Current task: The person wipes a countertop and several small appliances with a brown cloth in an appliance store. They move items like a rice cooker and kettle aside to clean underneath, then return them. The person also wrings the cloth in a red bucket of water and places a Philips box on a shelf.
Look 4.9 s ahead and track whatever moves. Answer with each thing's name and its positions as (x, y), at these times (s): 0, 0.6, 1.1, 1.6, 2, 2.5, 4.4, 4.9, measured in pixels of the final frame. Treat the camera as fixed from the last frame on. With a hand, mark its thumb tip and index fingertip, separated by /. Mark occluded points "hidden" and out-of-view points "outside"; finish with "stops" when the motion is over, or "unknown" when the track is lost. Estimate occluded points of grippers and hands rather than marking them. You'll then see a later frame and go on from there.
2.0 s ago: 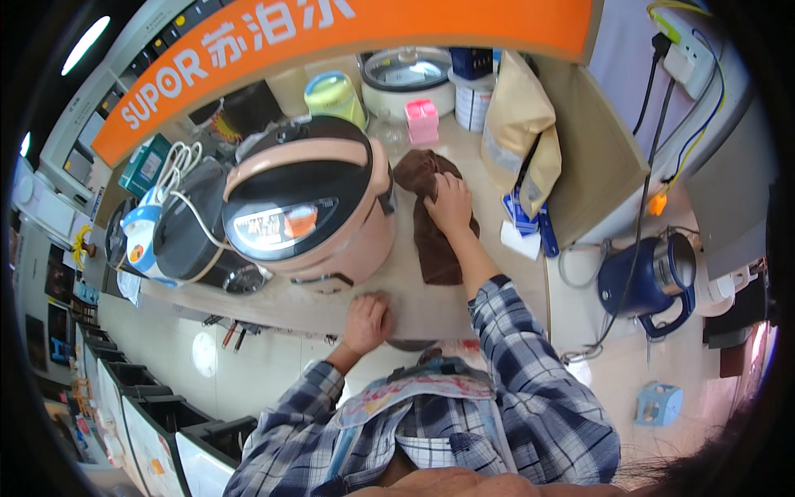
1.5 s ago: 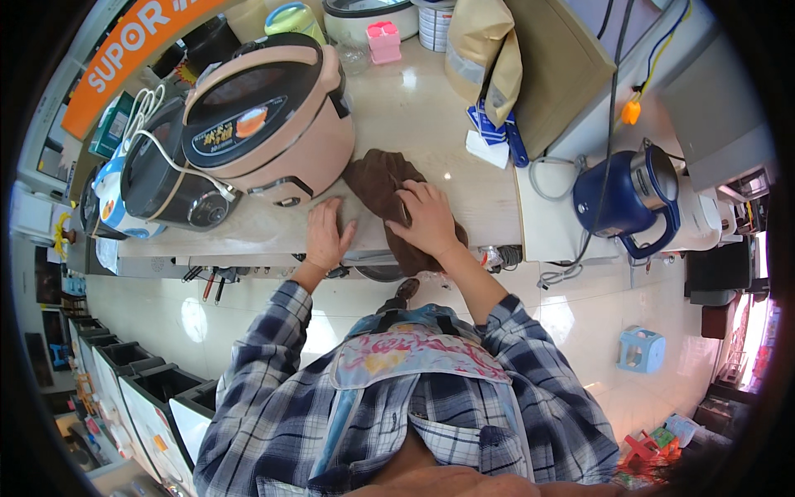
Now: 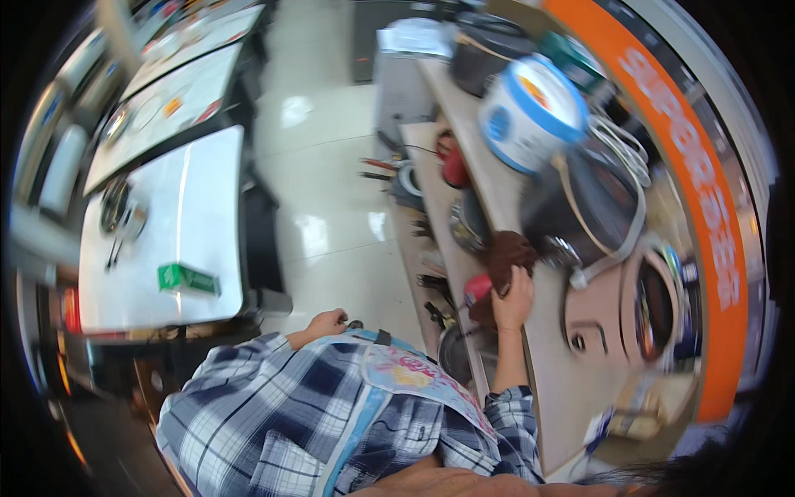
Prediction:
brown cloth: (504, 271) (486, 189) (464, 153) (442, 171) (430, 314) (379, 429) (325, 431) (325, 431)
left hand: (346, 327)/(345, 320) (334, 348)/(331, 351) (383, 404)/(383, 407) (349, 401)/(346, 403) (293, 346)/(289, 347) (327, 270)/(326, 265) (543, 378)/(564, 402) (542, 371)/(563, 398)
right hand: (495, 292)/(516, 267) (481, 208)/(484, 182) (464, 146)/(466, 130) (435, 177)/(439, 166) (432, 311)/(437, 307) (388, 426)/(395, 434) (354, 436)/(355, 438) (348, 441)/(343, 444)

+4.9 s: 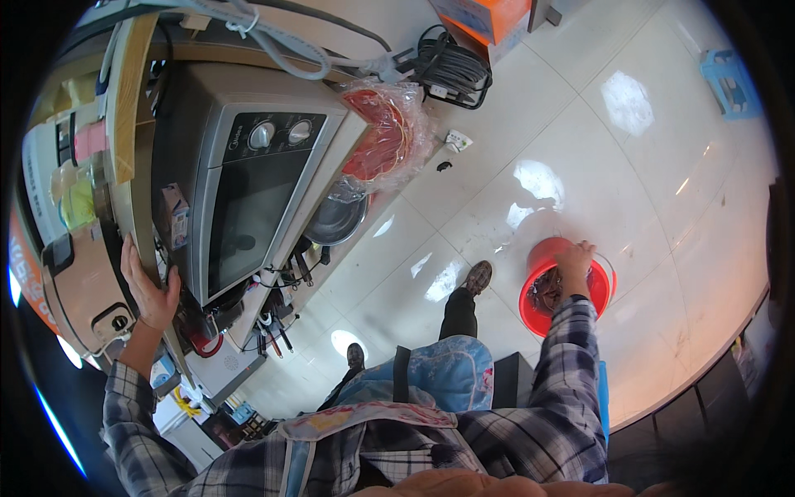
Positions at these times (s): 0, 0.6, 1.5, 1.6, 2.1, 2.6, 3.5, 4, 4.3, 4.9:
brown cloth: (548, 291) (562, 283) (385, 292) (368, 314) (319, 355) (311, 370) (300, 389) (293, 373) (266, 396) (266, 396)
red bucket: (565, 288) (565, 287) (376, 313) (355, 331) (309, 362) (303, 371) (302, 383) (298, 364) (275, 386) (263, 392)
clear plastic bag: (190, 378) (190, 378) (190, 378) (190, 378) (190, 378) (190, 378) (190, 378) (190, 378) (190, 378) (187, 358)
left hand: (163, 267)/(130, 246) (185, 250)/(151, 220) (341, 389)/(341, 380) (342, 404)/(342, 397) (356, 417)/(363, 415) (389, 408)/(393, 403) (345, 434)/(347, 444) (359, 445)/(357, 451) (382, 440)/(380, 443) (326, 438)/(330, 435)
right hand: (557, 256)/(569, 256) (565, 305)/(566, 314) (401, 312)/(406, 316) (375, 319)/(379, 323) (315, 351)/(318, 349) (304, 364)/(301, 365) (296, 377)/(296, 378) (298, 367)/(298, 366) (271, 387)/(267, 381) (194, 357)/(189, 349)

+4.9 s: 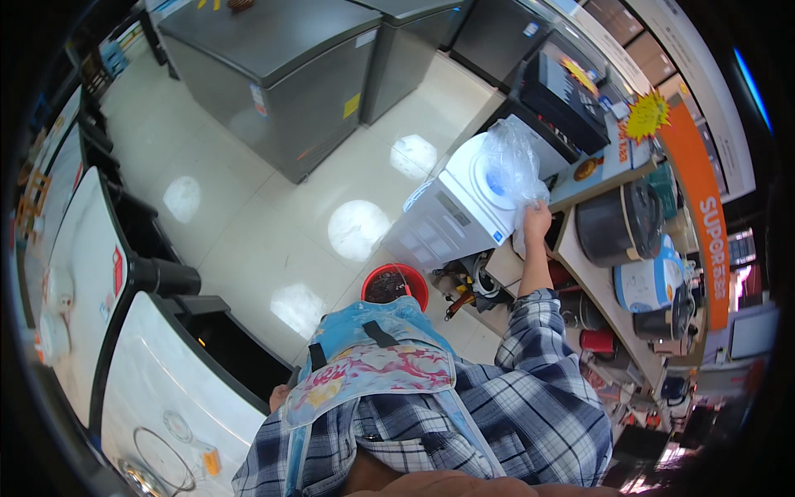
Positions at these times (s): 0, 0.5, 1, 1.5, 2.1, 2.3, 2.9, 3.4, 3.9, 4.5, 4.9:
clear plastic bag: (512, 168) (449, 239) (460, 218) (401, 189) (411, 209) (440, 229) (429, 206) (317, 21) (285, 18) (272, 17) (272, 17)
left hand: (292, 389)/(283, 383) (361, 269)/(346, 225) (370, 189)/(375, 182) (321, 152)/(321, 142) (397, 255)/(425, 225) (389, 261)/(410, 247) (395, 160)/(397, 153) (282, 29)/(281, 33) (249, 17)/(248, 28) (326, 19)/(320, 19) (423, 45)/(421, 50)
right hand: (525, 205)/(532, 197) (467, 246)/(458, 231) (521, 249)/(521, 236) (484, 224)/(486, 216) (437, 236)/(437, 228) (479, 256)/(482, 249) (484, 297)/(485, 293) (445, 272)/(445, 270) (418, 248)/(419, 245) (439, 271)/(428, 264) (432, 317)/(431, 309)

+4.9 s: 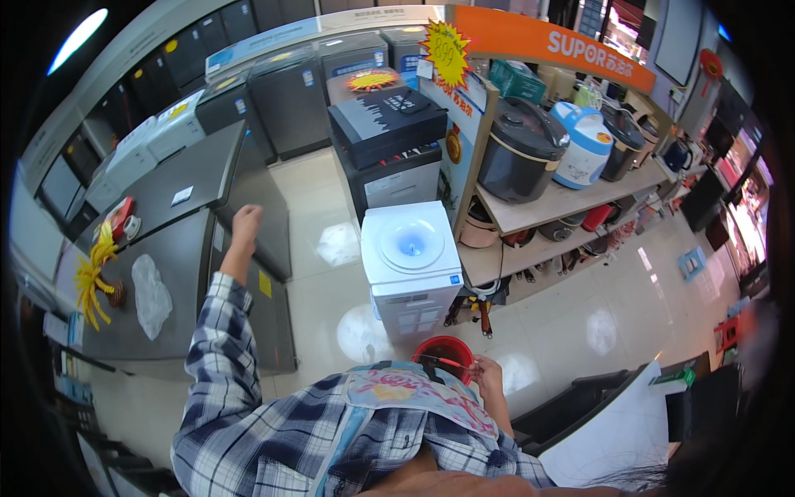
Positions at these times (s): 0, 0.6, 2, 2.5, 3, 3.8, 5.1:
dark blue Philips box: (388, 123) (385, 123) (396, 124) (392, 122) (383, 115) (455, 260) (583, 369)
left hand: (258, 208)/(261, 212) (340, 134)/(344, 147) (365, 139)/(365, 130) (370, 125)/(369, 132) (349, 123)/(357, 134) (352, 274)/(377, 271) (524, 336)/(526, 333)
right hand: (479, 360)/(472, 357) (486, 367)/(483, 363) (481, 377)/(480, 372) (481, 373)/(478, 370) (480, 372)/(478, 369) (535, 315)/(517, 288) (592, 416)/(593, 404)

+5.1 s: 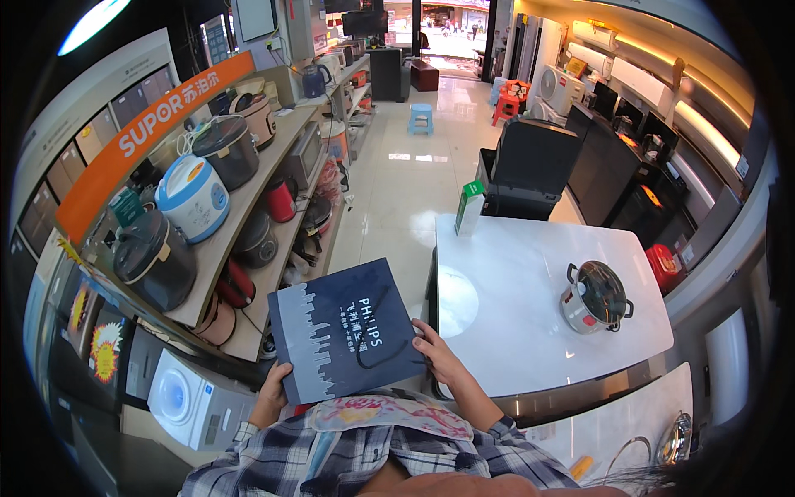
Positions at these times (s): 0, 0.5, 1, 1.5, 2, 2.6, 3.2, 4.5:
dark blue Philips box: (348, 331) (327, 263) (357, 234) (352, 175) (332, 110) (278, 95) (254, 105) (253, 106)
left hand: (288, 366)/(297, 356) (276, 290)/(284, 286) (311, 235)/(313, 237) (320, 181)/(317, 188) (307, 173)/(301, 169) (289, 179)/(280, 167) stops
right hand: (410, 340)/(411, 323) (374, 262)/(380, 252) (400, 234)/(403, 230) (390, 162)/(390, 159) (356, 99)/(361, 89) (285, 83)/(284, 74) (252, 95)/(253, 89) (285, 98)/(285, 101)

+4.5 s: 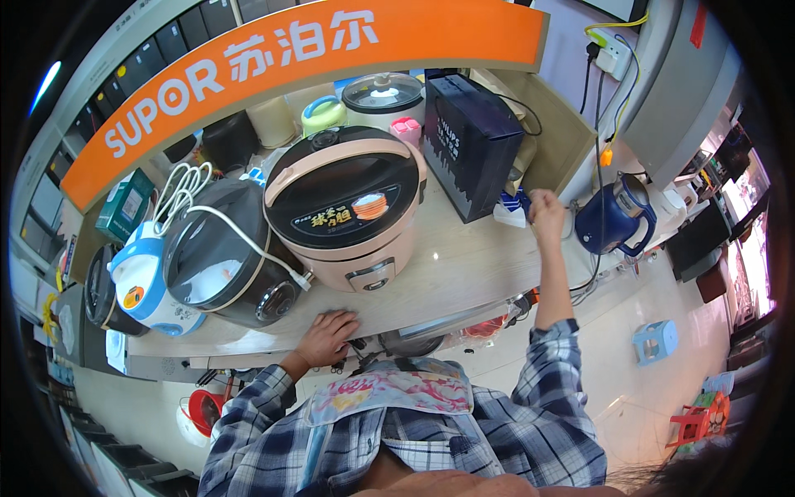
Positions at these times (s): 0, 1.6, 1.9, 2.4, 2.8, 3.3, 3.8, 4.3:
dark blue Philips box: (471, 144) (471, 145) (473, 143) (471, 143) (473, 139) (444, 155) hidden hidden
left hand: (346, 347)/(357, 324) (344, 347)/(358, 324) (342, 349)/(357, 325) (345, 350)/(360, 327) (346, 349)/(360, 325) (363, 337)/(373, 317) (357, 340)/(349, 338) (230, 436)/(234, 436)
right hand: (534, 191)/(531, 194) (472, 222)/(501, 208) (523, 167)/(523, 163) (493, 109)/(501, 98) (505, 87)/(505, 88) (474, 78)/(473, 86) (316, 239)/(338, 225) (239, 349)/(236, 351)

